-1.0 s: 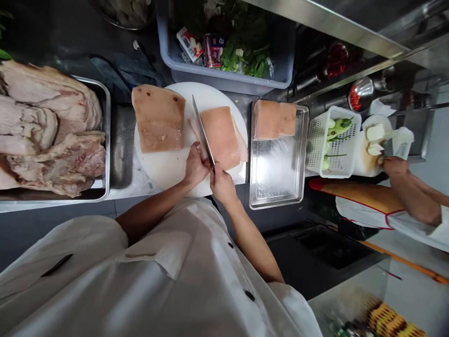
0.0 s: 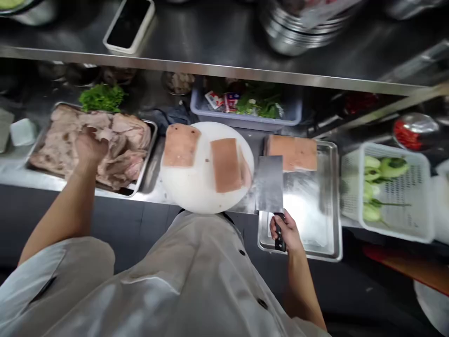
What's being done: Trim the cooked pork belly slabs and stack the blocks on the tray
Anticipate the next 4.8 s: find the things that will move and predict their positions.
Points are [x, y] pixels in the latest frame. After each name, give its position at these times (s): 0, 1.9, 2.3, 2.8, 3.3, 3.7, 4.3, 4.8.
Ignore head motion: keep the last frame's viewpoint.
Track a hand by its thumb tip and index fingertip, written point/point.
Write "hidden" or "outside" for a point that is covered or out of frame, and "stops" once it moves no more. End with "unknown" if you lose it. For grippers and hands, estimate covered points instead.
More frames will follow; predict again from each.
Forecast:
steel cleaver with black handle: [270, 184] [258, 175] [263, 198] [249, 179] [245, 173] [240, 164] [244, 167] [232, 148]
rectangular smooth-skinned pork belly block: [226, 165] [226, 165] [233, 162] [216, 173] [211, 174] stops
right hand: [273, 215]/[277, 218] [264, 213]/[267, 216] [265, 229]/[267, 232] [257, 215]/[255, 212] [262, 216]/[259, 210] [255, 203]/[252, 196] [252, 199]/[249, 193] [245, 186]/[242, 180]

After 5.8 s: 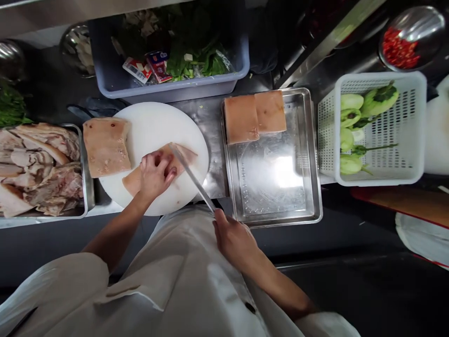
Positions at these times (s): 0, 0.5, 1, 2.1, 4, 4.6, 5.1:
steel cleaver with black handle: [192, 176] [165, 151] [177, 168] [156, 134] [202, 186] [176, 192] [284, 194]
rectangular smooth-skinned pork belly block: [151, 170] [150, 171] [150, 173] [153, 173] [170, 173] [169, 169] [262, 168]
right hand: [218, 226]/[215, 222] [198, 204]/[192, 196] [197, 202]/[194, 199] [184, 179]/[184, 173] [208, 219]/[214, 220] [175, 218]/[181, 210] [285, 222]/[285, 219]

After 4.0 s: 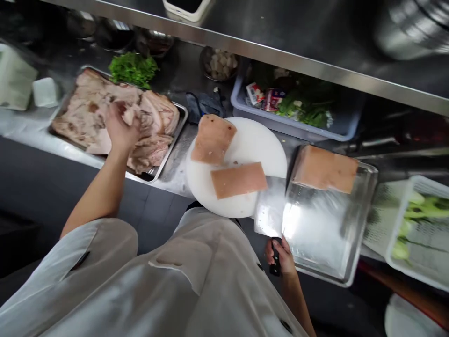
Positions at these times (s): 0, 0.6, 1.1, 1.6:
steel cleaver with black handle: [270, 206] [255, 202] [351, 249] [416, 223]
rectangular smooth-skinned pork belly block: [239, 180] [239, 176] [319, 213] [361, 189]
right hand: [272, 239]/[272, 242] [254, 225]/[251, 220] [349, 275]/[342, 271] [399, 244]/[395, 239]

